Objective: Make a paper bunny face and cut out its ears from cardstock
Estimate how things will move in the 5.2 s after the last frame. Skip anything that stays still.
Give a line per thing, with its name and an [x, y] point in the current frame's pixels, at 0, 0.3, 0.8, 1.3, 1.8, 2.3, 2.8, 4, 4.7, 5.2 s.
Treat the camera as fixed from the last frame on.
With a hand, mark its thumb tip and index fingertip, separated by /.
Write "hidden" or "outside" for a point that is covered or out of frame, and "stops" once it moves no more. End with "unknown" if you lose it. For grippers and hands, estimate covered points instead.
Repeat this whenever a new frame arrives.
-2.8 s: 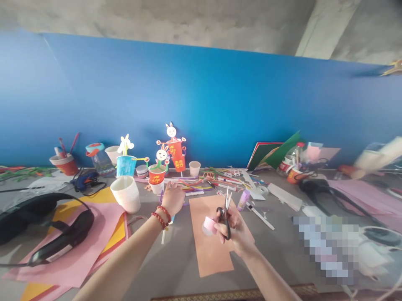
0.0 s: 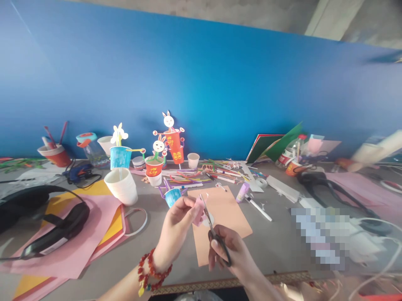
pink paper strip: [199, 212] [199, 212] [198, 210] [196, 211] [195, 205] [188, 192] [199, 194] [197, 199] stops
left hand: [202, 205]/[198, 214] [203, 205]/[196, 214] [201, 204]/[196, 210] [201, 202]/[195, 210] [189, 201]/[189, 200] [195, 203]/[194, 212] [199, 207]/[199, 215] [197, 206]/[192, 212] stops
right hand: [211, 241]/[214, 247] [211, 241]/[214, 246] [213, 241]/[215, 246] [214, 243]/[220, 246] [213, 244]/[222, 247] [205, 245]/[216, 248] stops

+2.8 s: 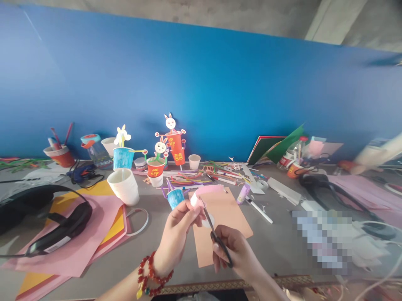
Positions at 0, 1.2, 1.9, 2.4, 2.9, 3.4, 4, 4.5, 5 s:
pink paper strip: [200, 195] [198, 199] [203, 198] [200, 199] [202, 198] [202, 196] [215, 191] [225, 202] [226, 214]
left hand: [200, 207]/[200, 216] [197, 206]/[192, 212] [199, 208]/[193, 213] [197, 206]/[193, 211] [197, 208]/[193, 213] [197, 207]/[193, 212] [196, 204]/[195, 211] stops

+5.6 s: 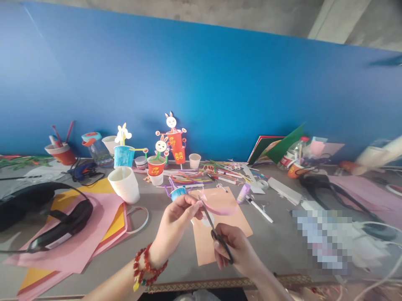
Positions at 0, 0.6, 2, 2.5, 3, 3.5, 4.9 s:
black-handled scissors: [215, 232] [216, 233] [216, 230] [217, 230] [220, 231] [221, 231] [217, 203]
pink paper strip: [217, 210] [219, 210] [210, 198] [211, 197] [213, 197] [313, 212] [313, 212]
small pink paper cutout: hidden hidden hidden hidden hidden [200, 202] [204, 219]
left hand: [202, 203]/[199, 209] [201, 201]/[198, 208] [202, 202]/[200, 208] [202, 200]/[200, 206] [203, 199]/[200, 206] [203, 198]/[200, 203] [203, 216]/[201, 221]
right hand: [210, 241]/[217, 246] [212, 242]/[215, 247] [213, 240]/[218, 245] [213, 239]/[219, 244] [215, 240]/[222, 245] [216, 239]/[223, 245] [205, 215]/[210, 207]

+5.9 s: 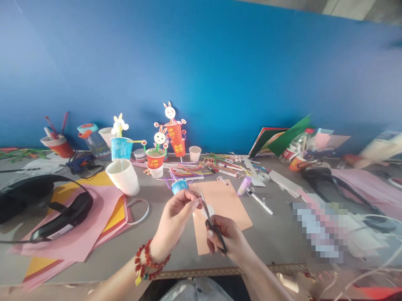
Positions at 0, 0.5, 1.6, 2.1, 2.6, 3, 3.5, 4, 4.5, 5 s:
black-handled scissors: [211, 224] [210, 222] [253, 215] [248, 220] stops
pink paper strip: [313, 205] [313, 205] [313, 205] [313, 205] [241, 161] [204, 138] [190, 149] [192, 150] [195, 150] [195, 150]
white paper circle: [209, 212] [209, 212] [209, 212] [209, 212] [209, 212] [209, 212] [209, 212] [209, 212] [229, 196] [203, 206]
blue paper cup with stick and purple arms: [180, 186] [180, 186] [180, 186] [180, 186] [180, 186] [180, 186] [180, 186] [180, 186] [182, 188] [167, 182]
small pink paper cutout: [199, 203] [199, 202] [207, 209] [206, 209] [194, 204] hidden hidden hidden hidden hidden
left hand: [201, 199]/[198, 205] [200, 199]/[198, 204] [207, 206]/[206, 212] [205, 208]/[203, 214] [198, 201]/[196, 208] [192, 198]/[189, 205] [191, 199]/[188, 205] [188, 195]/[187, 201] [194, 208]/[202, 208] [171, 201]/[172, 206]
right hand: [204, 229]/[210, 235] [201, 230]/[210, 235] [256, 220]/[260, 218] [273, 198]/[274, 199] [304, 173]/[301, 177] [206, 135]/[206, 137] [189, 153]/[191, 150] [192, 147]/[195, 151] [228, 208]/[224, 203] [208, 216]/[199, 209]

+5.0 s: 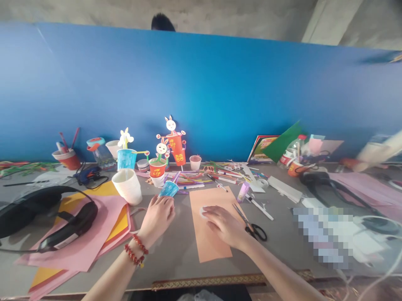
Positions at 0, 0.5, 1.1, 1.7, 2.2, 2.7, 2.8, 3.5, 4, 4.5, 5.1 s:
black-handled scissors: [251, 227] [251, 227] [251, 227] [251, 227] [251, 227] [252, 228] [252, 227] [223, 238] [224, 240] [226, 241] [226, 237]
small pink paper cutout: hidden hidden [203, 218] [205, 222] [206, 226] [207, 222] stops
left hand: [173, 209]/[174, 214] [195, 212]/[193, 219] [204, 210]/[208, 218] [207, 220]/[206, 226] [207, 219]/[207, 227] [207, 214]/[206, 223] stops
right hand: [210, 223]/[201, 216] [216, 219]/[210, 216] [209, 215]/[212, 220] [208, 219]/[211, 225] [227, 216]/[229, 223] [258, 235]/[264, 237] [260, 235]/[266, 240] [226, 252]/[223, 252] [227, 252]/[228, 256] [223, 255]/[229, 256] [226, 247]/[229, 252]

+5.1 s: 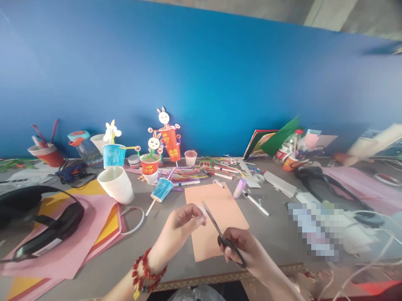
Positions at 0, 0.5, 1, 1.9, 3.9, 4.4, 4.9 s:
black-handled scissors: [223, 238] [213, 234] [214, 234] [242, 218] [241, 227] stops
white paper circle: [202, 211] [241, 168] hidden hidden hidden [225, 178] [202, 218]
small pink paper cutout: [203, 222] [202, 213] [202, 213] hidden hidden hidden hidden
left hand: [206, 217]/[204, 223] [204, 210]/[200, 217] [204, 210]/[201, 217] [207, 222]/[203, 229] [196, 229]/[196, 228] [192, 241]/[203, 240] [177, 236]/[183, 237]
right hand: [223, 249]/[225, 252] [208, 251]/[215, 250] [209, 247]/[216, 249] [249, 225]/[252, 224] unknown

